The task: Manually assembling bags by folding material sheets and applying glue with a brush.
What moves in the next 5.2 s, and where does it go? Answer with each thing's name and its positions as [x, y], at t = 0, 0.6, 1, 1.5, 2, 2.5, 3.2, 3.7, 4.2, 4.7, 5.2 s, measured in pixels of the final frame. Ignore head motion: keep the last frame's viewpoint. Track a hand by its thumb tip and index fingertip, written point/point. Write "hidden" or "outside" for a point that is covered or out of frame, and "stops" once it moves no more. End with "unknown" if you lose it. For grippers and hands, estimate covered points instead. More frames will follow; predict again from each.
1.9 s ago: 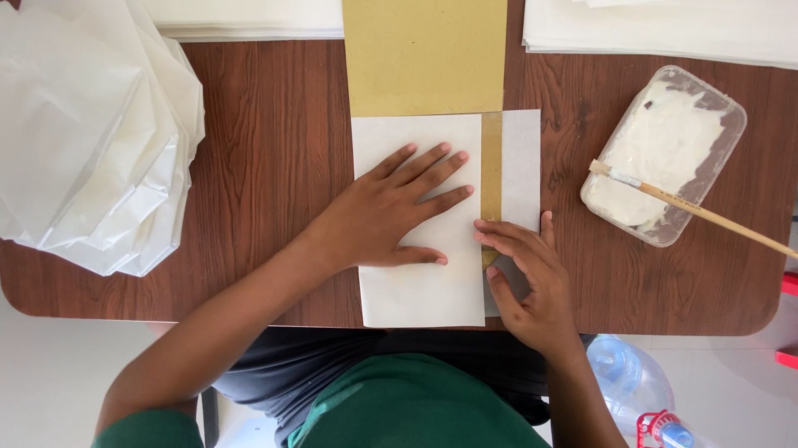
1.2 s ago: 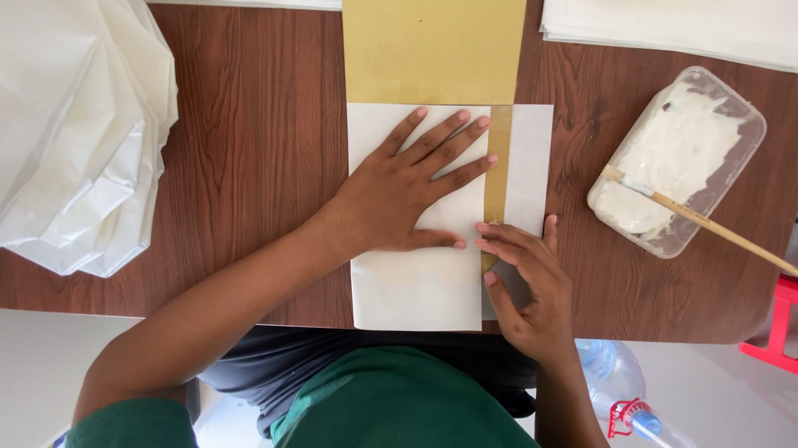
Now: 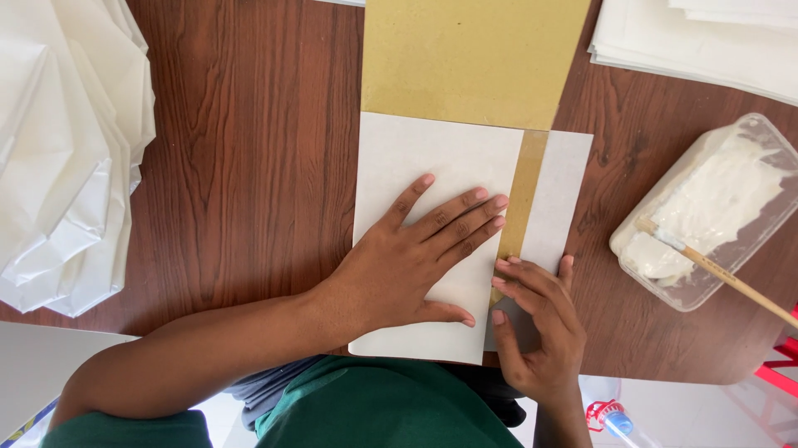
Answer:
white paper sheet: [455, 239] [453, 224] [456, 218] [458, 211] [452, 220] [443, 240] [446, 243] [452, 237] [449, 238] [432, 249] [445, 238]
left hand: [475, 323]/[505, 215] [475, 300]/[495, 217] [478, 319]/[508, 207] [498, 262]/[500, 172] [465, 224]/[481, 171] [466, 200]/[457, 123] [468, 216]/[464, 139] [468, 282]/[493, 202] [470, 267]/[498, 202] [440, 212]/[492, 174] [458, 228]/[491, 181]
right hand: [500, 307]/[496, 286] [515, 283]/[535, 234] [514, 278]/[524, 235] [515, 278]/[519, 236] [530, 297]/[513, 280] [472, 313]/[481, 326] [494, 283]/[496, 274] [496, 256]/[498, 264] [496, 251]/[498, 264] [371, 337]/[358, 291] [366, 438]/[311, 367]

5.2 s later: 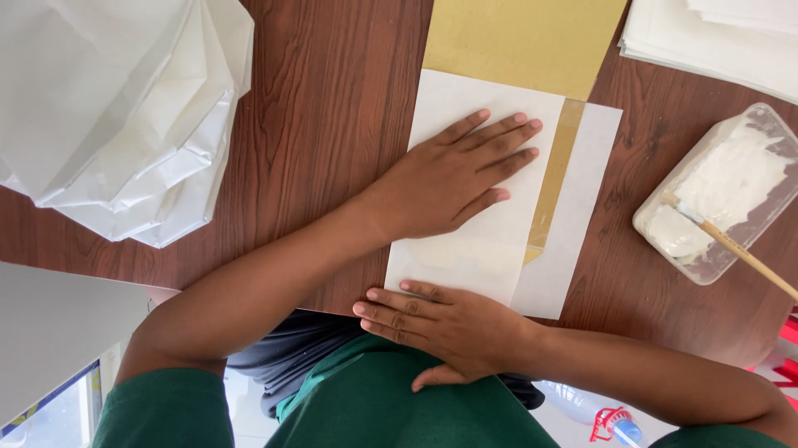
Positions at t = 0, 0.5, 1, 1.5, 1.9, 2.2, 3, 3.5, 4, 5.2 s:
left hand: [506, 190]/[537, 149] [514, 203]/[537, 119] [518, 216]/[542, 121] [515, 213]/[544, 126] [516, 214]/[542, 128] [516, 213]/[547, 132] [516, 213]/[548, 134] [518, 213]/[545, 127] [519, 214]/[554, 148] [517, 189]/[530, 146]
right hand: [409, 395]/[361, 321] [528, 185]/[525, 165] [540, 189]/[581, 122] [595, 173]/[658, 102] [562, 182]/[638, 127] [566, 181]/[575, 186] [554, 162]/[570, 188] [563, 165]/[558, 164] [583, 164]/[585, 147] [521, 315]/[521, 313]

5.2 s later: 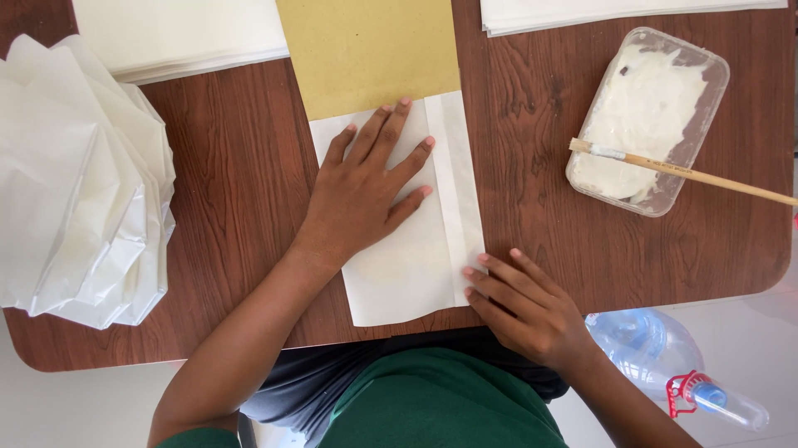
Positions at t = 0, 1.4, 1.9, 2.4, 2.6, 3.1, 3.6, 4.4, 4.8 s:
white paper sheet: [401, 212] [382, 219] stops
left hand: [430, 184]/[426, 143] [406, 173]/[429, 142] [411, 204]/[411, 159] [421, 268]/[419, 160] [422, 272]/[419, 158] [424, 284]/[422, 158] [423, 283]/[424, 159] [420, 286]/[419, 156] [424, 268]/[423, 157]
right hand: [472, 298]/[470, 297] [421, 390]/[389, 319] [450, 272]/[458, 243] [444, 227]/[457, 237] [439, 222]/[451, 237] [438, 221]/[451, 238] [445, 225]/[460, 243] [443, 228]/[462, 236] [442, 225]/[460, 235]

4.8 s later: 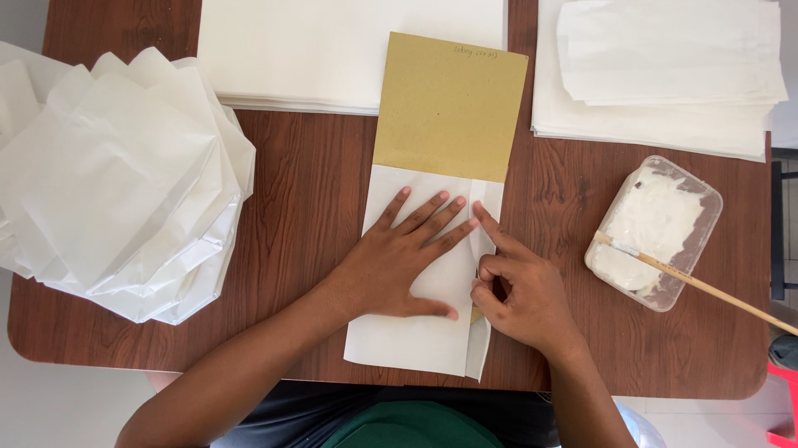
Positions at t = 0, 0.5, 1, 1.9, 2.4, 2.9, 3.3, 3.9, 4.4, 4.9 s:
left hand: [458, 322]/[474, 223] [456, 294]/[461, 210] [458, 308]/[468, 218] [459, 310]/[471, 222] [452, 280]/[472, 223] [465, 250]/[464, 231] [465, 251]/[483, 224] [443, 223]/[478, 207] [427, 224]/[476, 194] [426, 219]/[474, 207]
right hand: [481, 285]/[496, 297] [511, 279]/[524, 297] [491, 273]/[504, 296] [482, 273]/[496, 296] [482, 282]/[479, 243] [478, 344]/[468, 302] [501, 221]/[495, 190] [471, 226]/[475, 178] [446, 301]/[456, 230] outside/[433, 348]

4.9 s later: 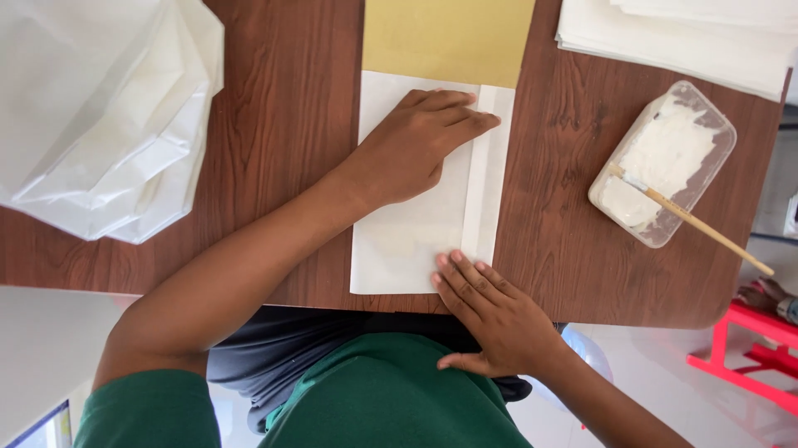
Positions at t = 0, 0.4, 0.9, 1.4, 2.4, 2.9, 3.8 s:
white paper sheet: [429, 189] [428, 200] [426, 207] [429, 196] [427, 196] [427, 190] [427, 186]
left hand: [433, 135]/[492, 122] [427, 136]/[491, 119] [435, 123]/[504, 107] [457, 146]/[483, 141] [454, 162]/[476, 150] [451, 162]/[472, 148] [462, 139]/[469, 85]
right hand: [434, 368]/[433, 273] [438, 325]/[432, 311] [326, 345]/[315, 278] [374, 420]/[342, 381] [506, 122]/[489, 86] [502, 120]/[488, 84] [500, 119]/[486, 93]

